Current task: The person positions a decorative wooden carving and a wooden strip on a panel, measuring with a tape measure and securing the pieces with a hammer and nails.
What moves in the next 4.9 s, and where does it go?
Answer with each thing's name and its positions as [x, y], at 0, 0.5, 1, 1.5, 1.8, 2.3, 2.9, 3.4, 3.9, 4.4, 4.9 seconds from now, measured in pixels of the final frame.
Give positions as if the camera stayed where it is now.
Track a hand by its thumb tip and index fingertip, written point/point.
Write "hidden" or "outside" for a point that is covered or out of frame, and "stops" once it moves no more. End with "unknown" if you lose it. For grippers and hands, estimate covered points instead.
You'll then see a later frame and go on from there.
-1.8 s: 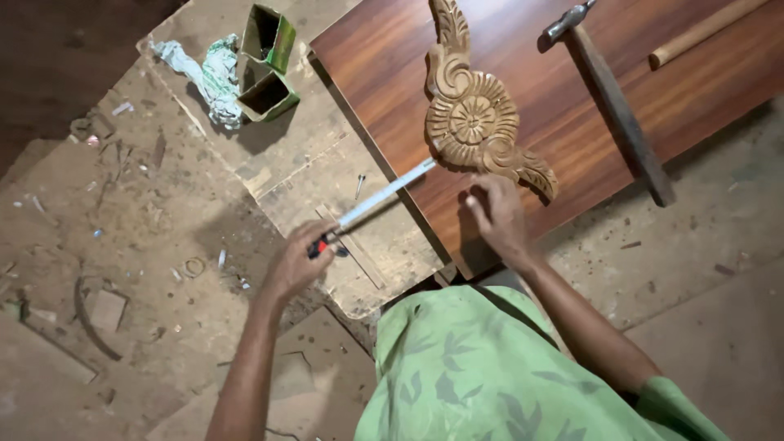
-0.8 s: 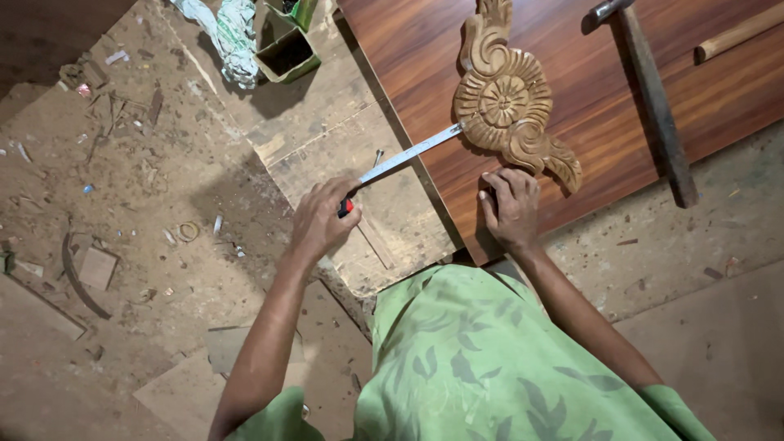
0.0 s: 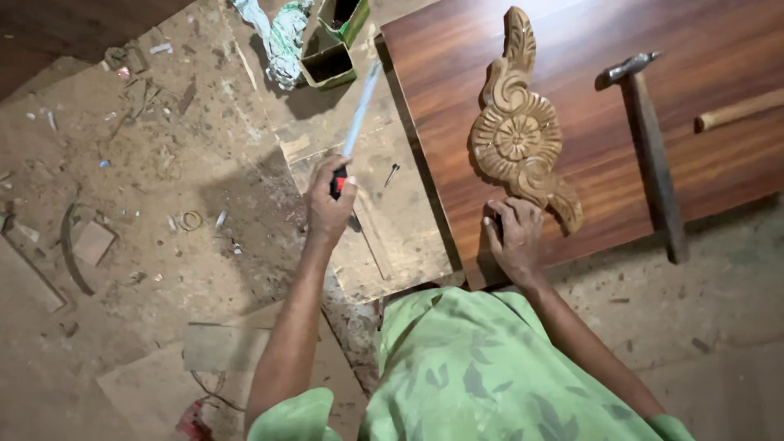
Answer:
black and red tape measure: [338, 183] [364, 143] [349, 155] stops
wooden-handled hammer: [653, 157] [653, 157] [650, 153] [636, 180] [617, 181] [656, 185] [599, 180] [579, 190] [566, 178] [581, 184] [641, 144]
small metal nail punch: [392, 174] [401, 166] [409, 159] [465, 108] [464, 106] [464, 106] [434, 123] [441, 145] [436, 144] [433, 147] [453, 104]
left hand: [349, 184]/[344, 162] [374, 150]/[359, 125] [414, 168]/[406, 160] [466, 109]/[460, 104] [466, 105]/[457, 101] [466, 110]/[458, 102] [443, 125]/[437, 120] [442, 149]/[436, 143] [439, 156]/[431, 147] [435, 147]/[429, 145] [455, 114]/[453, 103]
right hand: [488, 221]/[493, 203] [599, 197]/[607, 180] [644, 183]/[660, 150] [630, 199]/[643, 167] [611, 198]/[614, 164] [632, 194]/[647, 171] [593, 201]/[598, 168] [571, 201]/[577, 174] [570, 204]/[561, 168] [570, 195]/[572, 168] [630, 159]/[646, 115]

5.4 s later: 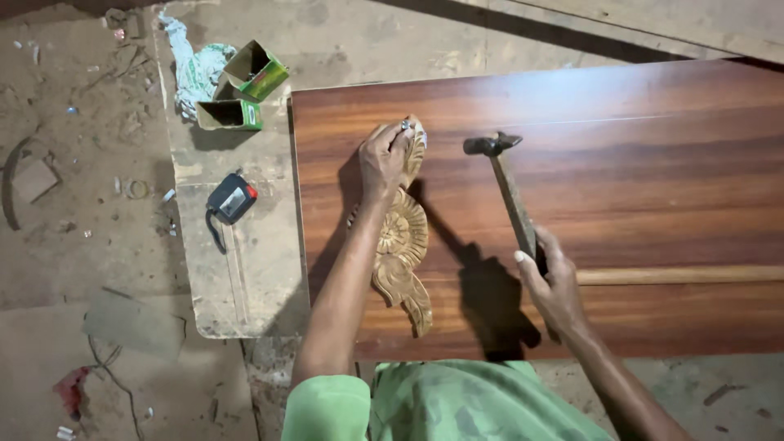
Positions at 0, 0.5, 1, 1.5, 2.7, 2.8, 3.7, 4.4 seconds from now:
wooden-handled hammer: [524, 233] [503, 192] [586, 218] [514, 197] [550, 183] [497, 195] [516, 269] [501, 375]
small metal nail punch: [405, 127] [408, 132] [410, 134] [405, 129] [411, 131] [409, 128] [374, 85] [416, 302]
left hand: [407, 133]/[405, 121] [407, 141]/[406, 128] [409, 143]/[408, 128] [404, 136]/[403, 127] [409, 139]/[408, 125] [408, 138]/[406, 126] [389, 83]/[391, 90] [417, 307]/[416, 297]
right hand: [519, 253]/[527, 226] [506, 217]/[508, 176] [540, 223]/[554, 198] [512, 223]/[524, 182] [533, 209]/[549, 174] [507, 211]/[500, 171] [512, 290]/[530, 253] [496, 398]/[508, 363]

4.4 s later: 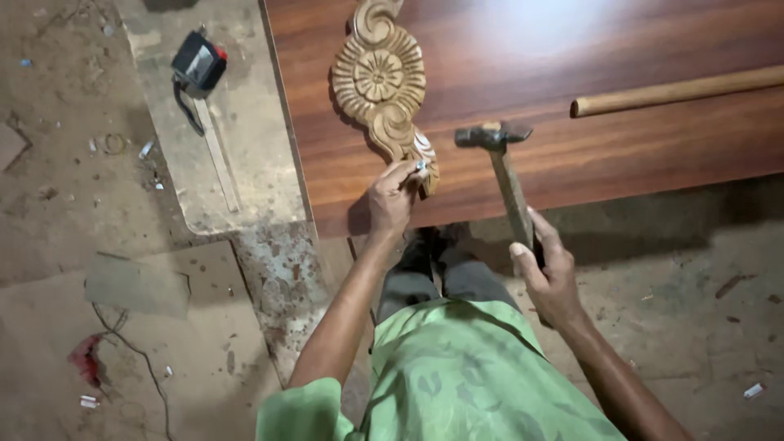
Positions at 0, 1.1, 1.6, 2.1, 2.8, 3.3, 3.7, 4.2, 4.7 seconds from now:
wooden-handled hammer: [521, 223] [573, 228] [527, 207] [509, 214] [571, 213] [549, 211] [517, 223] [527, 209] [520, 142]
small metal nail punch: [420, 167] [420, 159] [417, 158] [418, 158] [421, 155] [422, 154] [409, 119] [391, 66] [407, 69]
left hand: [422, 172]/[419, 161] [422, 166]/[420, 153] [420, 163]/[417, 151] [418, 164]/[416, 150] [421, 162]/[417, 149] [418, 164]/[416, 152] [423, 176]/[429, 165] [395, 75]/[395, 63] [406, 78]/[406, 63]
right hand: [517, 247]/[527, 209] [552, 239]/[570, 230] [536, 240]/[541, 206] [527, 233]/[514, 209] [567, 247]/[575, 227] [546, 234]/[552, 199] [539, 260]/[535, 215] [521, 230]/[537, 186] [519, 172]/[538, 120]

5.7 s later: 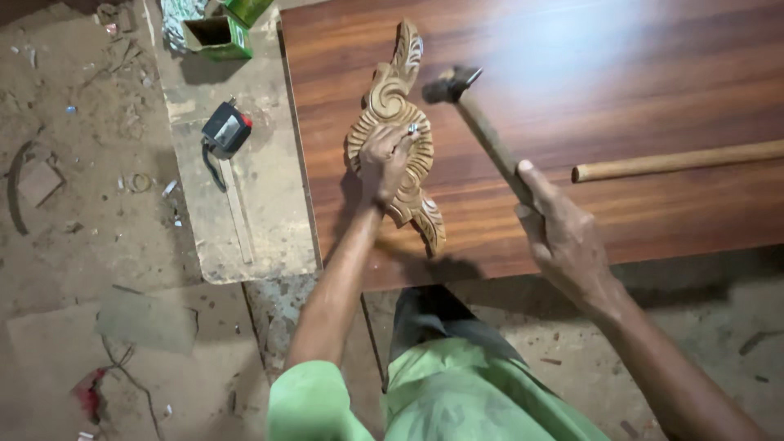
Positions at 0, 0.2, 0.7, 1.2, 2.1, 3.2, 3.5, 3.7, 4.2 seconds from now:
wooden-handled hammer: [517, 181] [521, 182] [531, 161] [553, 160] [531, 209] [496, 179] [546, 155] [497, 175] [546, 174]
left hand: [413, 137]/[410, 126] [413, 142]/[413, 129] [411, 140]/[410, 129] [414, 140]/[413, 129] [415, 140]/[409, 135] [414, 140]/[412, 145] [415, 141]/[414, 134] stops
right hand: [517, 213]/[527, 169] [532, 215]/[544, 176] [542, 195]/[541, 174] [542, 220]/[552, 169] [531, 241]/[550, 197] [510, 207]/[502, 166] [530, 187]/[524, 154] [512, 193]/[496, 161] [551, 204]/[571, 164]

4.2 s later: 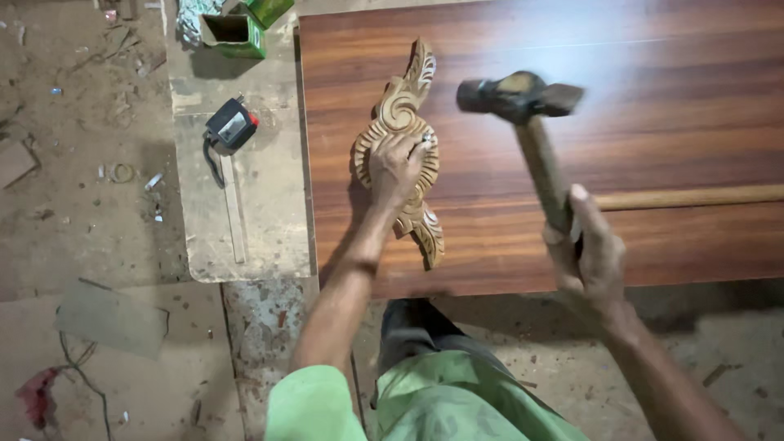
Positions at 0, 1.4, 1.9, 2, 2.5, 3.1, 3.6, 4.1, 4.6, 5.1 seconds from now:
wooden-handled hammer: [551, 196] [523, 203] [509, 192] [521, 184] [538, 229] [531, 234] [494, 226] [475, 220] [481, 194] [552, 175]
small metal nail punch: [426, 138] [417, 146] [421, 148] [422, 145] [427, 146] [413, 104] [365, 148] stops
left hand: [424, 149]/[420, 143] [423, 156]/[419, 148] [418, 159]/[416, 155] [421, 153]/[416, 147] [431, 149]/[429, 142] [413, 122]/[400, 105] [368, 157]/[364, 148] stops
right hand: [554, 225]/[577, 188] [518, 219]/[508, 178] [514, 220]/[508, 177] [528, 221]/[531, 171] [537, 259]/[553, 214] [529, 260]/[549, 219] [494, 253]/[509, 212] [475, 247]/[483, 204] [475, 219]/[478, 188] [504, 212]/[509, 178]

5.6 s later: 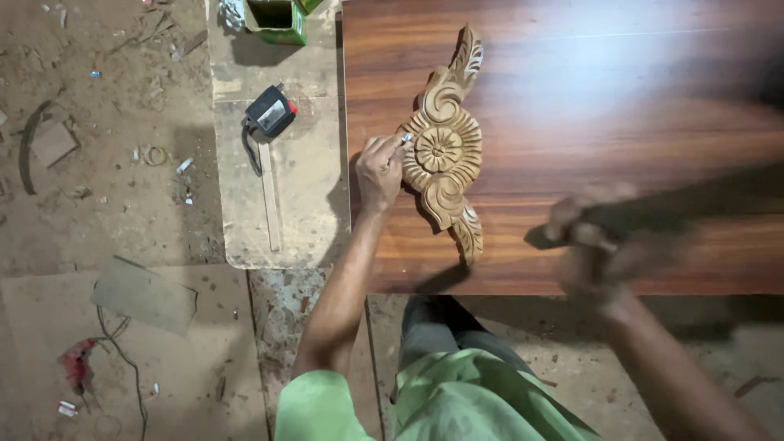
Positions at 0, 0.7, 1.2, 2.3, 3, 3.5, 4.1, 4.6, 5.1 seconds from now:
wooden-handled hammer: [662, 208] [495, 190] [529, 202] [662, 141] [701, 112] outside hidden hidden hidden
long wooden strip: [736, 197] [736, 197] [736, 197] [736, 197] [736, 197] [736, 197] [736, 197] outside [770, 260]
small metal nail punch: [405, 138] [405, 136] [415, 97] [301, 158] [301, 158] hidden hidden hidden hidden
left hand: [402, 148]/[402, 136] [390, 155]/[402, 140] [420, 108]/[414, 102] [407, 163]/[409, 151] [483, 162]/[474, 138] [587, 149]/[579, 123] [578, 132]/[578, 120] [658, 216]/[672, 192] [578, 243]/[574, 219]
right hand: [527, 211]/[520, 168] [503, 216]/[490, 182] [529, 224]/[539, 181] [652, 148]/[666, 123] [686, 117]/[693, 93] outside outside outside [726, 241]/[721, 217]

